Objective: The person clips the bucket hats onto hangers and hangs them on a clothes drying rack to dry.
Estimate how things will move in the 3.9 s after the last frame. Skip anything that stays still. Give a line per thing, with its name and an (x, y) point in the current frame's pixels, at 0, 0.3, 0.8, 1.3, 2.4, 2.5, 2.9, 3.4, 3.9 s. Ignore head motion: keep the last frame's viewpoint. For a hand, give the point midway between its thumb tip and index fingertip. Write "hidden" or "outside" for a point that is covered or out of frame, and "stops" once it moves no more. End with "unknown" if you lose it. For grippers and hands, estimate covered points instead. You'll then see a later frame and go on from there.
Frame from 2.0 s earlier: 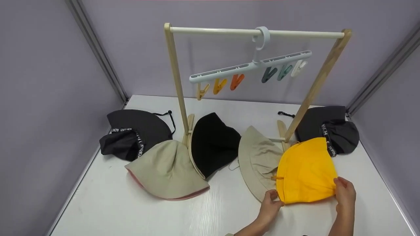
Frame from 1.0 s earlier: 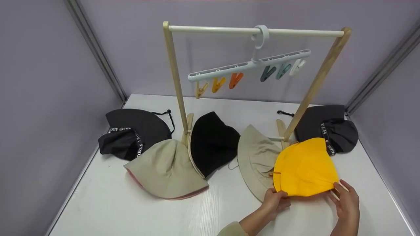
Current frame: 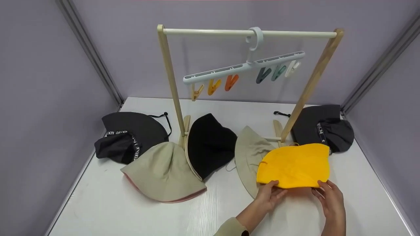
yellow bucket hat: (295, 167) (294, 166) (292, 166) (290, 163) (283, 162) (283, 161) (282, 161) (281, 159) (279, 156)
left hand: (275, 181) (277, 180) (275, 178) (292, 186) (284, 176) (283, 175) (282, 172) (278, 169) (273, 164)
right hand: (322, 178) (317, 176) (313, 171) (306, 168) (290, 164) (288, 164) (285, 164) (281, 163) (277, 160)

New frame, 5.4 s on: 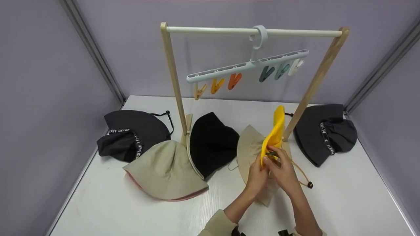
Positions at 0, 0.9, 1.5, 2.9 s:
yellow bucket hat: (273, 141) (265, 147) (265, 149) (267, 150)
left hand: (269, 153) (266, 142) (262, 143) (265, 145)
right hand: (264, 152) (262, 140) (287, 100) (296, 67)

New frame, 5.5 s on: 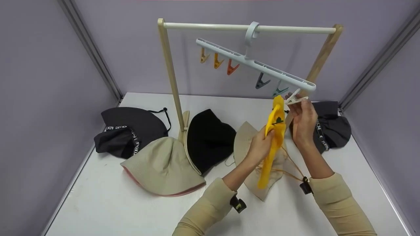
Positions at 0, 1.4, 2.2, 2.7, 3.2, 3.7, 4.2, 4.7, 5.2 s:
yellow bucket hat: (276, 136) (276, 140) (275, 147) (277, 149) (276, 148) (274, 150) (271, 152) (270, 139) (272, 131)
left hand: (274, 129) (274, 132) (274, 136) (277, 136) (275, 131) (273, 126) (274, 130) (271, 140) (272, 149)
right hand: (299, 97) (285, 105) (280, 104) (277, 107) (275, 108) (275, 109) (275, 111) (274, 112) (278, 106)

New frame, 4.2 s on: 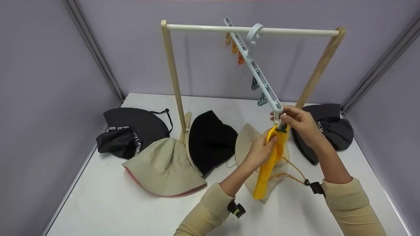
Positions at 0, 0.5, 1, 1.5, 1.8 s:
yellow bucket hat: (273, 154) (272, 141) (274, 133) (277, 127) (278, 126)
left hand: (277, 133) (273, 142) (274, 151) (272, 156) (273, 158)
right hand: (277, 114) (276, 114) (281, 108) (285, 103) (287, 99)

